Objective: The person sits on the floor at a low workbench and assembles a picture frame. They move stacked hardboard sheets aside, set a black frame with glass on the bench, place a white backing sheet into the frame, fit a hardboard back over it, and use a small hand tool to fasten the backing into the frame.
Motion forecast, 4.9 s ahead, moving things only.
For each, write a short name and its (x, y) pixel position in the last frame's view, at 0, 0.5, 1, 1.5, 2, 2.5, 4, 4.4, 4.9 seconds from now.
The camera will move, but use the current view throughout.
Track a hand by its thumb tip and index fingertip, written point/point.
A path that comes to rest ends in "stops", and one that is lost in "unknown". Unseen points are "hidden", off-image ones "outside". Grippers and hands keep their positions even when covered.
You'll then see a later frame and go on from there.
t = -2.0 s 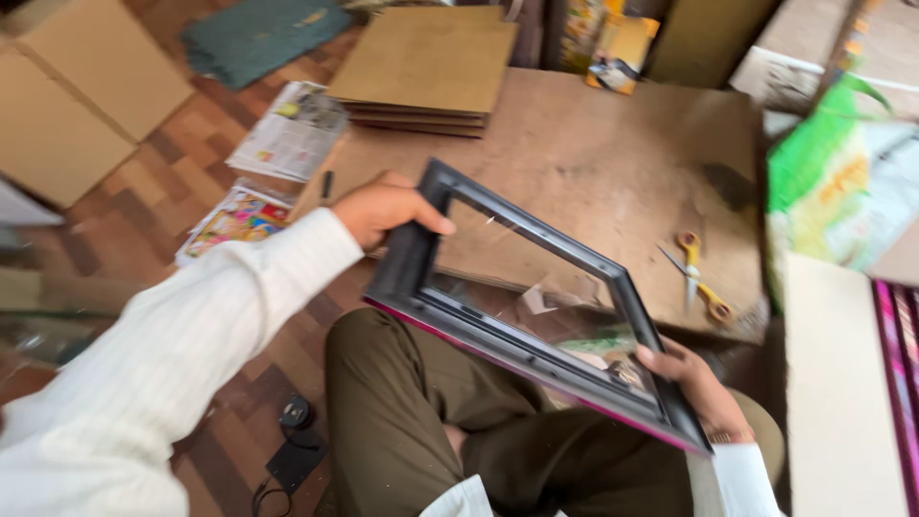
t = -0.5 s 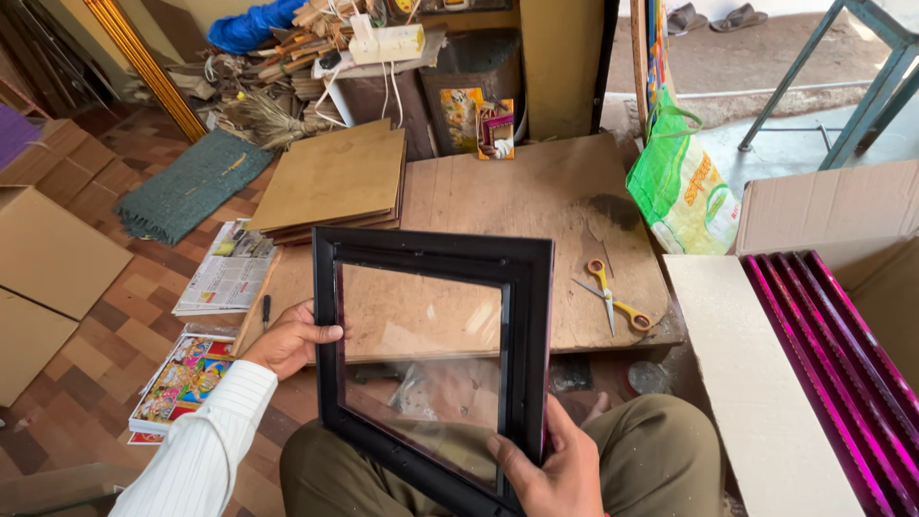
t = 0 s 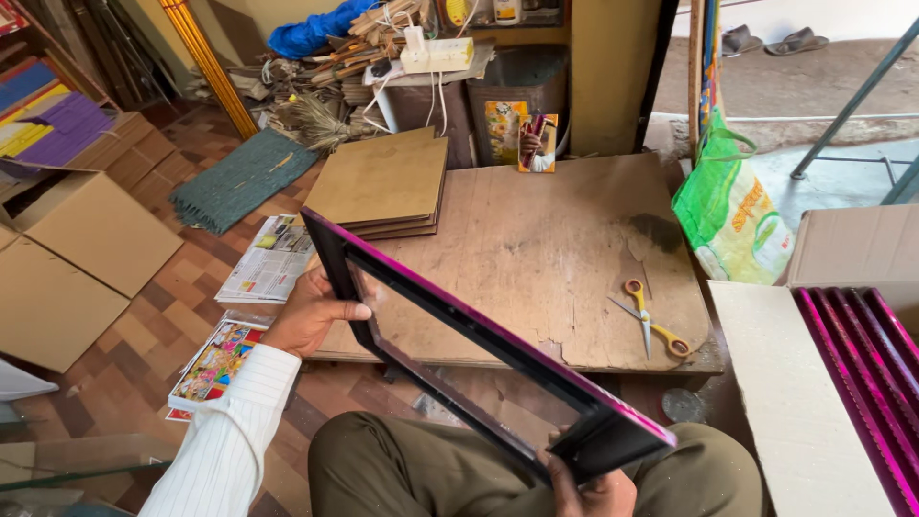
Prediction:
black and magenta picture frame with glass: (467, 359) (473, 383) (508, 384) (489, 373) (477, 322) (482, 336) (670, 306) (511, 320) (504, 314)
left hand: (365, 315)/(362, 287) (365, 319)/(360, 292) (376, 326)/(368, 307) (370, 326)/(365, 302) (392, 309)/(382, 297) (395, 313)/(387, 305) (412, 229)/(449, 230) (365, 270)/(388, 266) (429, 320)/(421, 311)
right hand: (550, 454)/(562, 438) (568, 447)/(582, 432) (580, 435)/(599, 423) (582, 404)/(603, 394) (583, 351)/(598, 324) (600, 338)/(599, 340) (649, 373)/(616, 379) (644, 337)/(641, 345) (582, 307)/(604, 296)

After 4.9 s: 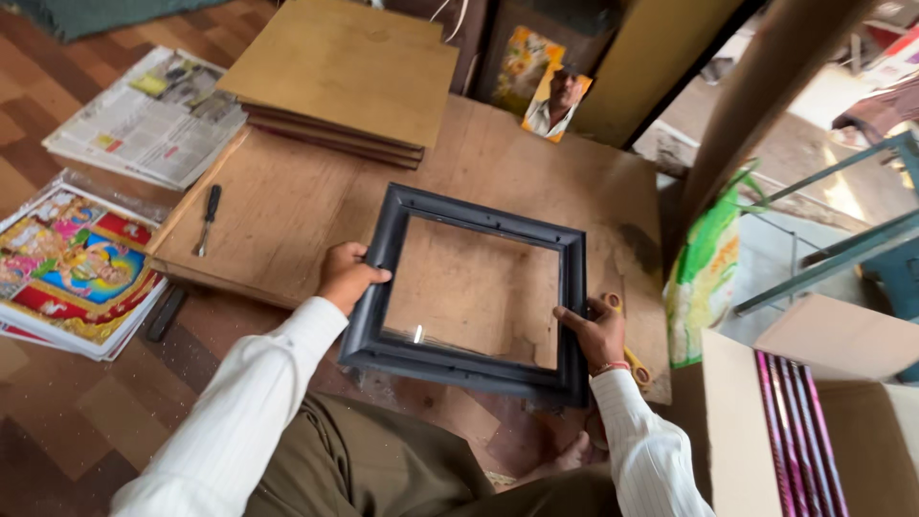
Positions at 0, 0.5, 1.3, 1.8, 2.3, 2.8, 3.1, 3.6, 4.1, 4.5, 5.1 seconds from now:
black and magenta picture frame with glass: (474, 292) (472, 290) (464, 291) (469, 291) (468, 296) (467, 299) (464, 299) (453, 298) (439, 294) (437, 297) (468, 297)
left hand: (385, 275)/(376, 260) (392, 272)/(370, 240) (394, 284)/(410, 228) (394, 282)/(412, 231) (392, 282)/(411, 229) (389, 281)/(409, 230) (386, 283)/(408, 230) (377, 281)/(400, 229) (368, 280)/(394, 227) (367, 280)/(391, 230) (392, 286)/(412, 231)
right hand: (559, 310)/(578, 301) (541, 301)/(574, 281) (494, 269)/(546, 242) (424, 284)/(461, 236) (386, 293)/(428, 243) (465, 263)/(525, 243) (387, 293)/(430, 240) (434, 284)/(484, 254) (443, 286)/(469, 258) (561, 293)/(580, 291) (560, 285)/(571, 292)

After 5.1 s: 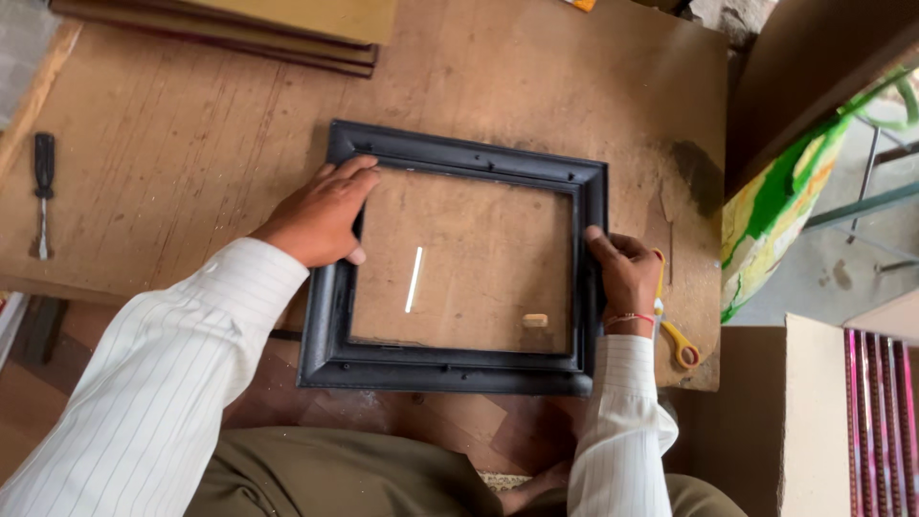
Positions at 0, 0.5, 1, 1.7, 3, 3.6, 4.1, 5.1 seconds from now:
left hand: (355, 257)/(375, 172) (366, 256)/(376, 174) (365, 260)/(375, 171) (357, 262)/(389, 176) (358, 257)/(384, 169) (360, 234)/(388, 171) (356, 249)/(386, 165) (211, 263)/(202, 258)
right hand: (586, 235)/(598, 238) (592, 226)/(605, 245) (592, 226)/(604, 248) (591, 237)/(605, 225) (487, 226)/(563, 180) (308, 324)/(373, 237) (477, 296)/(547, 242) unknown

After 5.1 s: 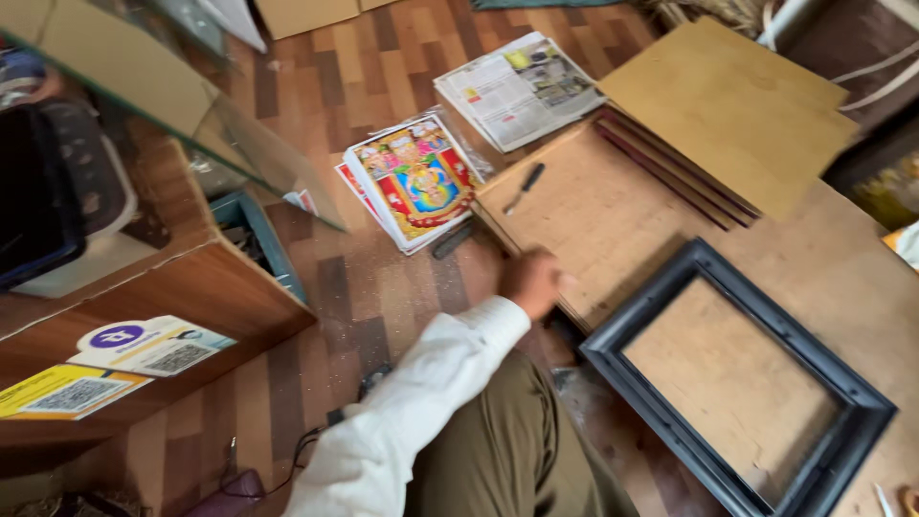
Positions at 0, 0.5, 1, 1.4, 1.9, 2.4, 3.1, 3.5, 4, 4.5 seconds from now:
colourful deity print with white back: (416, 178) (413, 172) (434, 103) (443, 118) (532, 186) (909, 273) (741, 384) (735, 386) stops
left hand: (551, 276)/(548, 270) (414, 233)/(418, 230) (387, 108)/(383, 101) (419, 115)/(414, 95) (523, 146)/(516, 118) (733, 239)/(728, 237) (632, 333)/(632, 311) (635, 329)/(635, 298) stops

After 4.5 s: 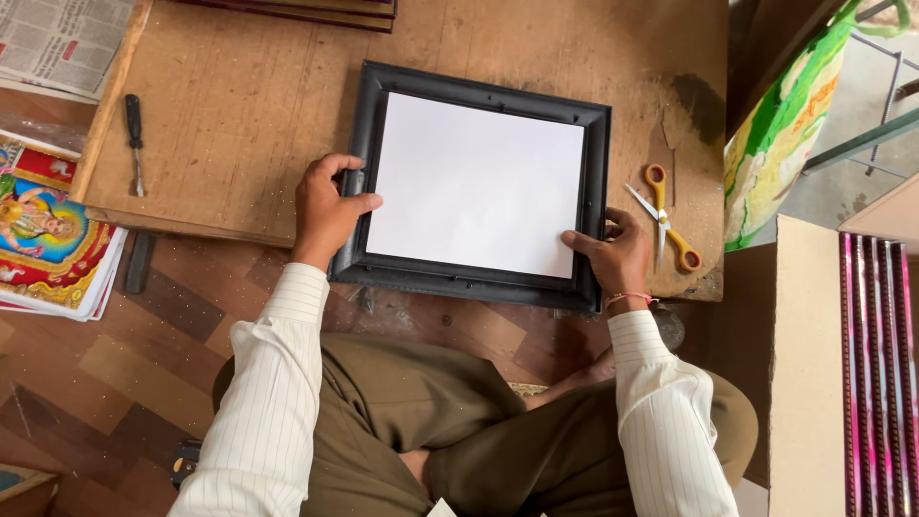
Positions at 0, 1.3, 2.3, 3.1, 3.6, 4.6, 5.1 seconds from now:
left hand: (378, 200)/(359, 166) (380, 200)/(359, 165) (380, 197)/(358, 163) (378, 198)/(358, 164) (379, 199)/(359, 164) (329, 144)/(316, 139) (278, 128)/(276, 128)
right hand: (567, 237)/(605, 214) (567, 236)/(602, 213) (566, 232)/(600, 212) (567, 234)/(601, 211) (566, 235)/(601, 212) (580, 166)/(595, 151) outside

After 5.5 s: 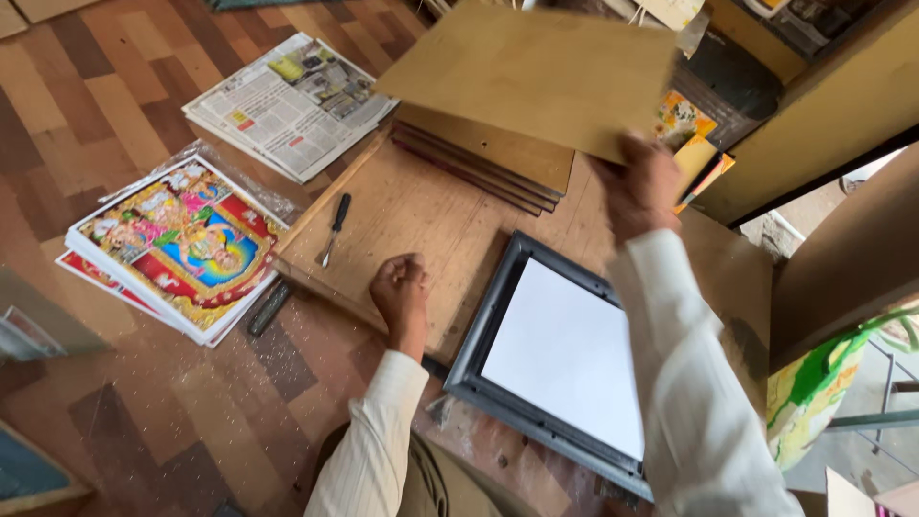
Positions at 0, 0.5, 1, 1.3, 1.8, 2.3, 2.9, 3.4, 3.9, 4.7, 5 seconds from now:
black and magenta picture frame with glass: (567, 362) (567, 362) (567, 362) (567, 362) (567, 362) hidden hidden hidden (724, 493) outside outside
colourful deity print with white back: (567, 356) (567, 356) hidden hidden hidden hidden hidden hidden (733, 465) outside outside
brown hardboard backing sheet: (531, 79) (667, 373) (615, 368) (605, 366) (594, 362) (577, 358) (573, 360) (633, 353) hidden hidden hidden
left hand: (419, 258)/(418, 259) (440, 264)/(441, 259) (475, 292)/(475, 285) (477, 295)/(480, 291) (485, 314)/(477, 296) (477, 319)/(470, 299) (486, 317)/(471, 297) (515, 305)/(504, 281) (629, 386)/(616, 380) outside (452, 502)/(456, 483)
right hand: (597, 161)/(614, 153) (783, 490)/(798, 459) (732, 475)/(731, 445) (719, 468)/(719, 439) (690, 465)/(692, 444) (650, 451)/(672, 445) (638, 402)/(650, 410) (691, 410)/(695, 394) (857, 511)/(885, 513) outside outside

